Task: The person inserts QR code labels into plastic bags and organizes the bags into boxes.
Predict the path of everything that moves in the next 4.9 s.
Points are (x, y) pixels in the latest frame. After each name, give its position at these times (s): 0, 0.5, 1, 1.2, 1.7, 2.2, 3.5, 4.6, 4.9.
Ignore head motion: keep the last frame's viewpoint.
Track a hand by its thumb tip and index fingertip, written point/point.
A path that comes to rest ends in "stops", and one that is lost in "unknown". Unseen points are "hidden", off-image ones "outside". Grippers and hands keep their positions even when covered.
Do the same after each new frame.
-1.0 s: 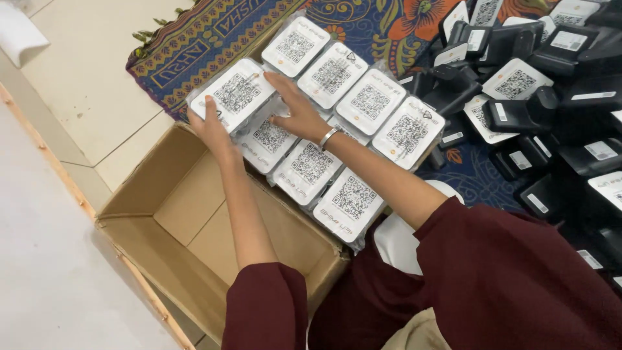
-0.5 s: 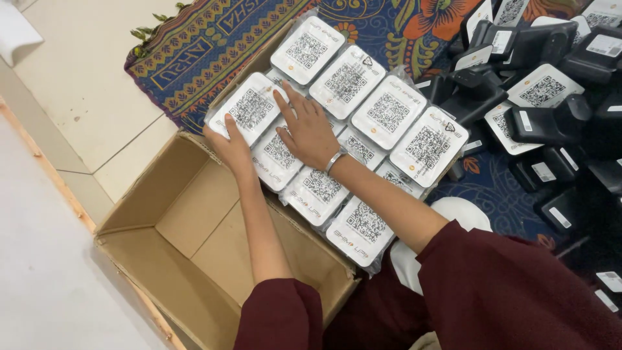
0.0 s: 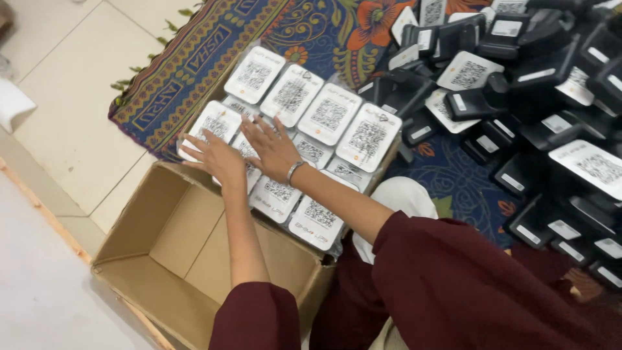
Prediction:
bagged white QR code stand: (212, 129) (214, 169) stops
clear plastic bag: hidden hidden hidden hidden outside outside (607, 283) (594, 266) (586, 266)
left hand: (225, 145)/(202, 130) (532, 185)/(542, 164) outside outside outside outside/(617, 287) (560, 212)/(551, 208) outside (604, 304)/(617, 284)
right hand: (248, 159)/(245, 126) (536, 210)/(553, 188) outside outside outside outside outside outside outside/(613, 271)

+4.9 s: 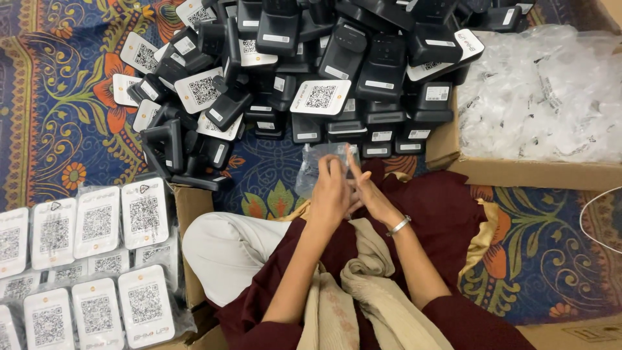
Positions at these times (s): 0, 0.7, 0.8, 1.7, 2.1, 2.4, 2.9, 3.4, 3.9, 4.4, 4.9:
clear plastic bag: (321, 167) (278, 162) (274, 162) (300, 165) (290, 170) (282, 173) (296, 166) (299, 174) (298, 161) (299, 160) (297, 168)
white QR code stand: (321, 97) (322, 92) (320, 94) (332, 161) (337, 167) (321, 173) (285, 168) (297, 183) stops
left hand: (347, 183)/(340, 166) (268, 165)/(261, 152) (260, 166)/(256, 151) (287, 156)/(294, 133) (292, 164)/(300, 139) (320, 180)/(333, 148) (313, 182)/(321, 144) (285, 169)/(281, 138) (273, 136)/(274, 129) (271, 158)/(265, 130) (292, 148)/(286, 138)
right hand: (367, 173)/(351, 152) (332, 91)/(337, 96) (333, 94)/(337, 96) (360, 167)/(348, 156) (366, 167)/(355, 159) (343, 181)/(342, 165) (308, 166)/(314, 161) (300, 155)/(296, 155) (331, 152)/(329, 150) (332, 145)/(344, 123) (316, 165)/(314, 161)

